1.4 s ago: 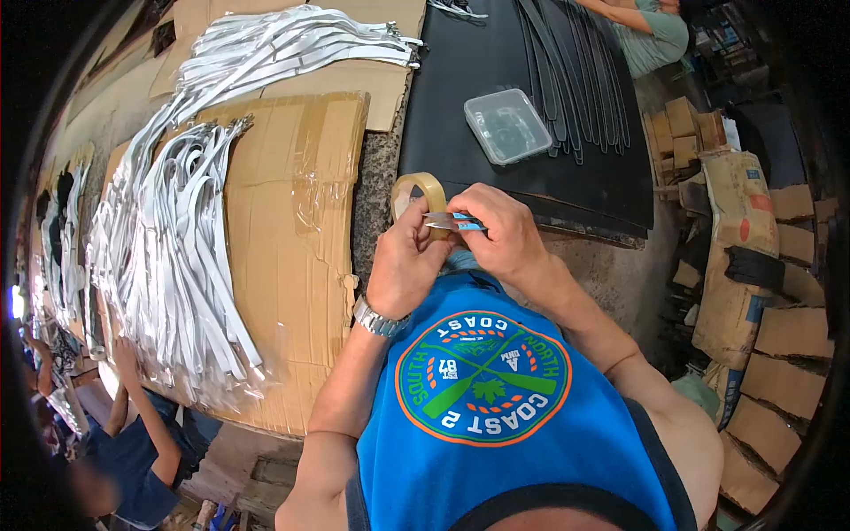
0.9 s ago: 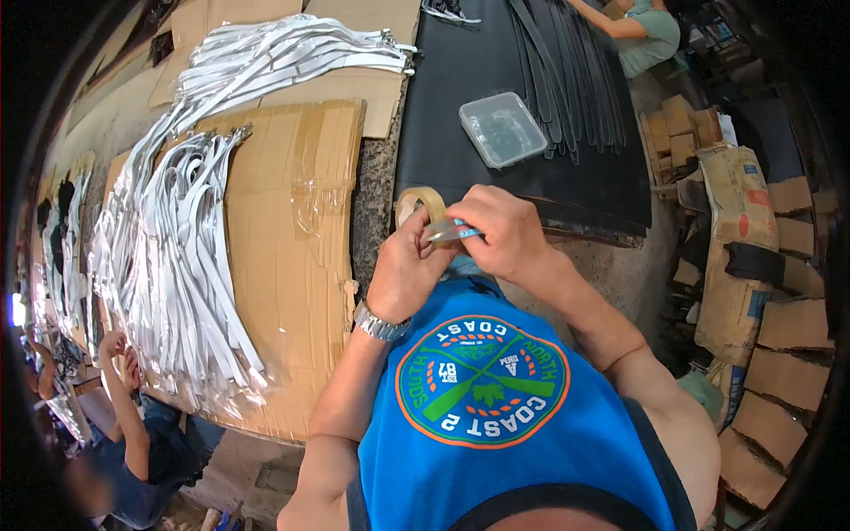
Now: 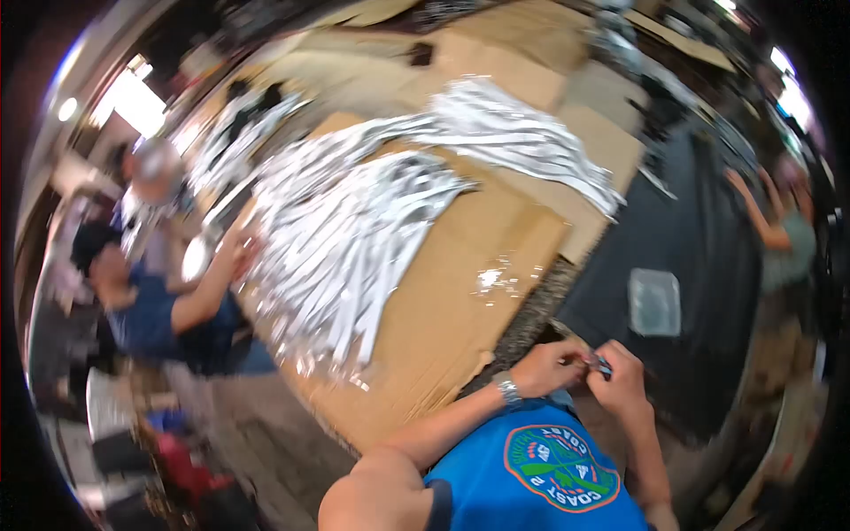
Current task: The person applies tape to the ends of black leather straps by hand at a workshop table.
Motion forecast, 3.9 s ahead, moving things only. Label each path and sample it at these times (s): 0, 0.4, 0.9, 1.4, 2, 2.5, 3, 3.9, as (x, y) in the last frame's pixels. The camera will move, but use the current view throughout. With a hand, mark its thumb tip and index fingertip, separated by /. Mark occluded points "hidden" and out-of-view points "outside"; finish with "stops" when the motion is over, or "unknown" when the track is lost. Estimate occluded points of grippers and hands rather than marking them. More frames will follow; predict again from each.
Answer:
small blue-handled snips: (602, 368) (593, 363) (601, 358) (625, 343) (603, 349) (595, 361) (591, 363) (576, 365)
left hand: (579, 371)/(586, 362) (570, 374)/(578, 360) (565, 365)/(567, 356) (570, 348)/(572, 350) (578, 358)/(578, 358) (573, 367)/(574, 361) (567, 369)/(571, 366) (556, 371)/(561, 369)
right hand: (595, 370)/(600, 361) (590, 364)/(592, 358) (588, 357)/(592, 358) (608, 338)/(606, 332) (586, 348)/(587, 348) (580, 362)/(580, 356) (578, 366)/(574, 356) (566, 370)/(559, 363)

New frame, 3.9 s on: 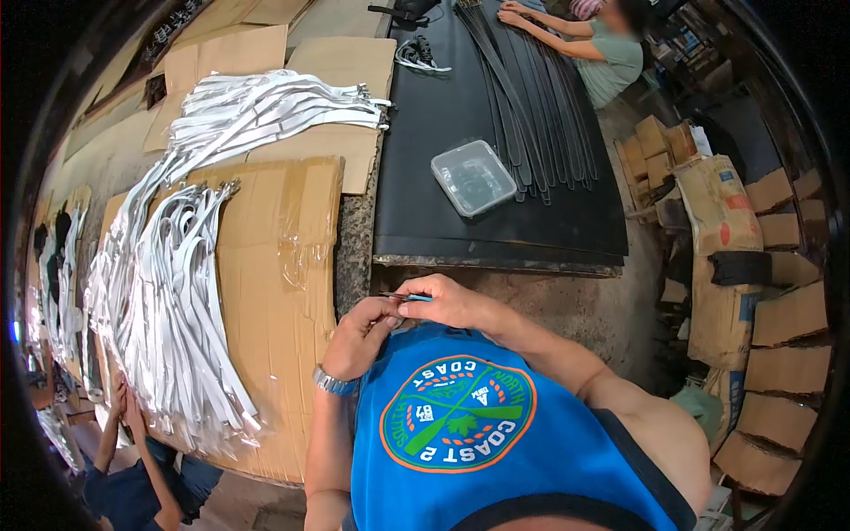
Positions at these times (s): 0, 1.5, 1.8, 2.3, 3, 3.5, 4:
roll of clear tape: hidden hidden (400, 328) (404, 324) (400, 327) (387, 312) (376, 283)
small blue-handled snips: (412, 297) (413, 300) (410, 295) (413, 290) (413, 295) (422, 296) (419, 277)
left hand: (392, 319)/(397, 314) (398, 312)/(399, 303) (398, 313)/(395, 302) (404, 309)/(400, 300) (399, 309)/(399, 303) (394, 313)/(381, 287) (385, 304)/(363, 276)
right hand: (403, 311)/(394, 307) (408, 311)/(407, 302) (409, 307)/(410, 296) (404, 308)/(398, 291) (399, 311)/(405, 296) (406, 303)/(409, 298) (402, 287)/(402, 283)

